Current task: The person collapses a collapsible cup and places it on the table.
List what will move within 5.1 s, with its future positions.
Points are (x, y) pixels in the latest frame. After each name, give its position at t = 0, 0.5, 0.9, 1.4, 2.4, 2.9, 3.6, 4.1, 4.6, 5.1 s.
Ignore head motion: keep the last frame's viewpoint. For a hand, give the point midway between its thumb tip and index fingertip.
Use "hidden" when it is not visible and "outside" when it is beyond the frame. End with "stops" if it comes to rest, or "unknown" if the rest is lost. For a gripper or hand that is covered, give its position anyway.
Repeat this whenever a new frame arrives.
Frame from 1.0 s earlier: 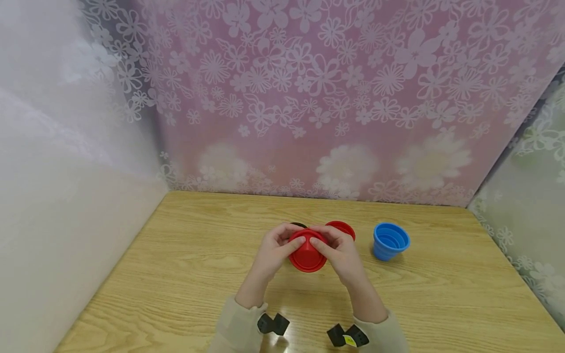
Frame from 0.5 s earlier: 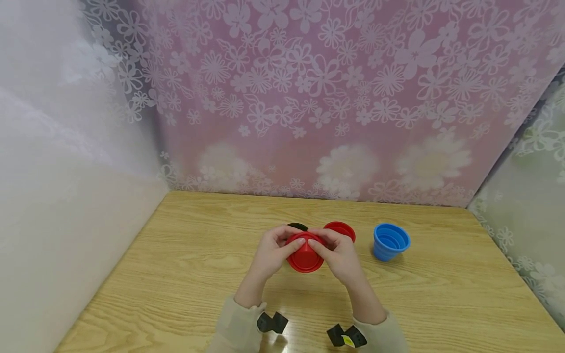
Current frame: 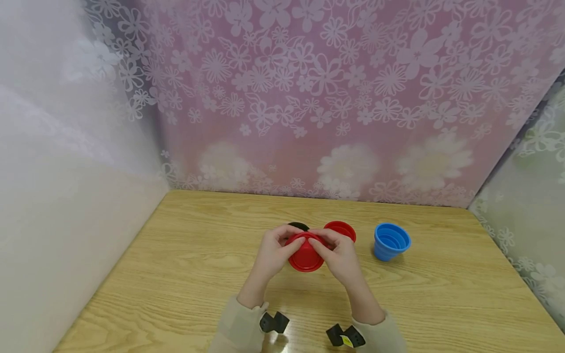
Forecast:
red collapsible cup: (305, 253) (306, 250) (317, 239) (315, 239) (306, 232) stops
left hand: (311, 236) (309, 231) (305, 232) (305, 233) (297, 228) stops
right hand: (315, 236) (317, 231) (332, 224) (332, 223) (331, 230) (332, 229) stops

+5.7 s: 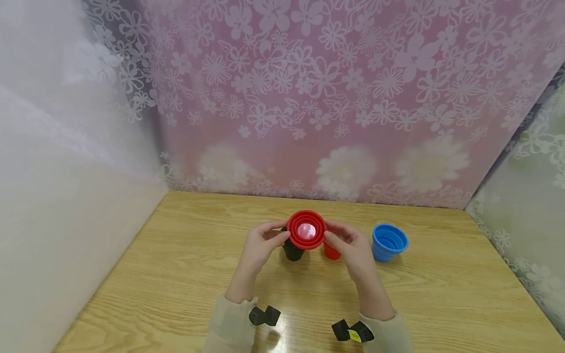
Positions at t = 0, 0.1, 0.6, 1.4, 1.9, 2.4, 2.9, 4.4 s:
red collapsible cup: (305, 229) (305, 229) (302, 229) (265, 230) (244, 231) (242, 237) (243, 238) (244, 243)
left hand: (295, 228) (295, 227) (293, 228) (256, 229) (236, 230) (235, 236) stops
right hand: (330, 227) (330, 226) (326, 227) (286, 228) (263, 228) (261, 235) (261, 238) (257, 245)

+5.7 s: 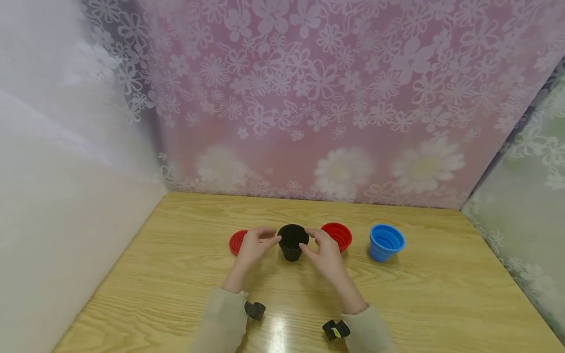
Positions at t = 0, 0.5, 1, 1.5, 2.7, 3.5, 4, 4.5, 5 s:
black collapsible cup: (292, 241) (293, 241) (293, 241) (293, 239) (300, 249) (308, 250) (306, 252) (307, 250) (312, 244)
left hand: (285, 233) (288, 234) (291, 239) (291, 236) (295, 235) (307, 235) (305, 238) (305, 235) (304, 231)
right hand: (308, 237) (307, 238) (308, 240) (310, 238) (318, 234) (325, 232) (320, 238) (321, 238) (327, 233)

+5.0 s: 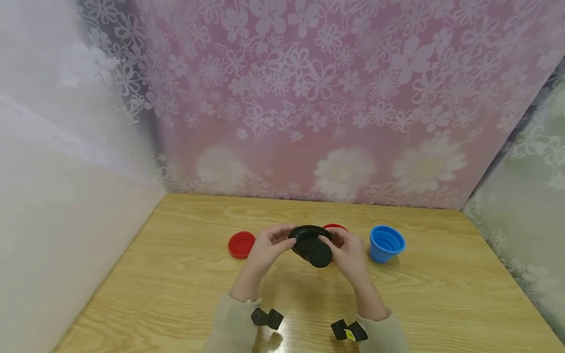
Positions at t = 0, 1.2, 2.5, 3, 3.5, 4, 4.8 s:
black collapsible cup: (312, 245) (305, 237) (300, 227) (302, 226) (303, 227) (307, 226) (307, 237)
left hand: (303, 233) (300, 227) (297, 224) (292, 221) (293, 225) (299, 222) (297, 232)

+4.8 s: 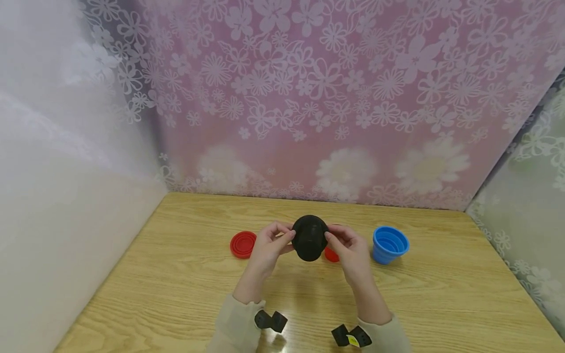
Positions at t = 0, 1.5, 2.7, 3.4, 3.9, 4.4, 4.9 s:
black collapsible cup: (310, 237) (309, 256) (308, 255) (308, 252) stops
left hand: (300, 233) (311, 234) (311, 238) (310, 233) (310, 233) (309, 236) (309, 238)
right hand: (331, 230) (320, 236) (319, 237) (321, 234) (326, 228) (319, 234) (320, 236)

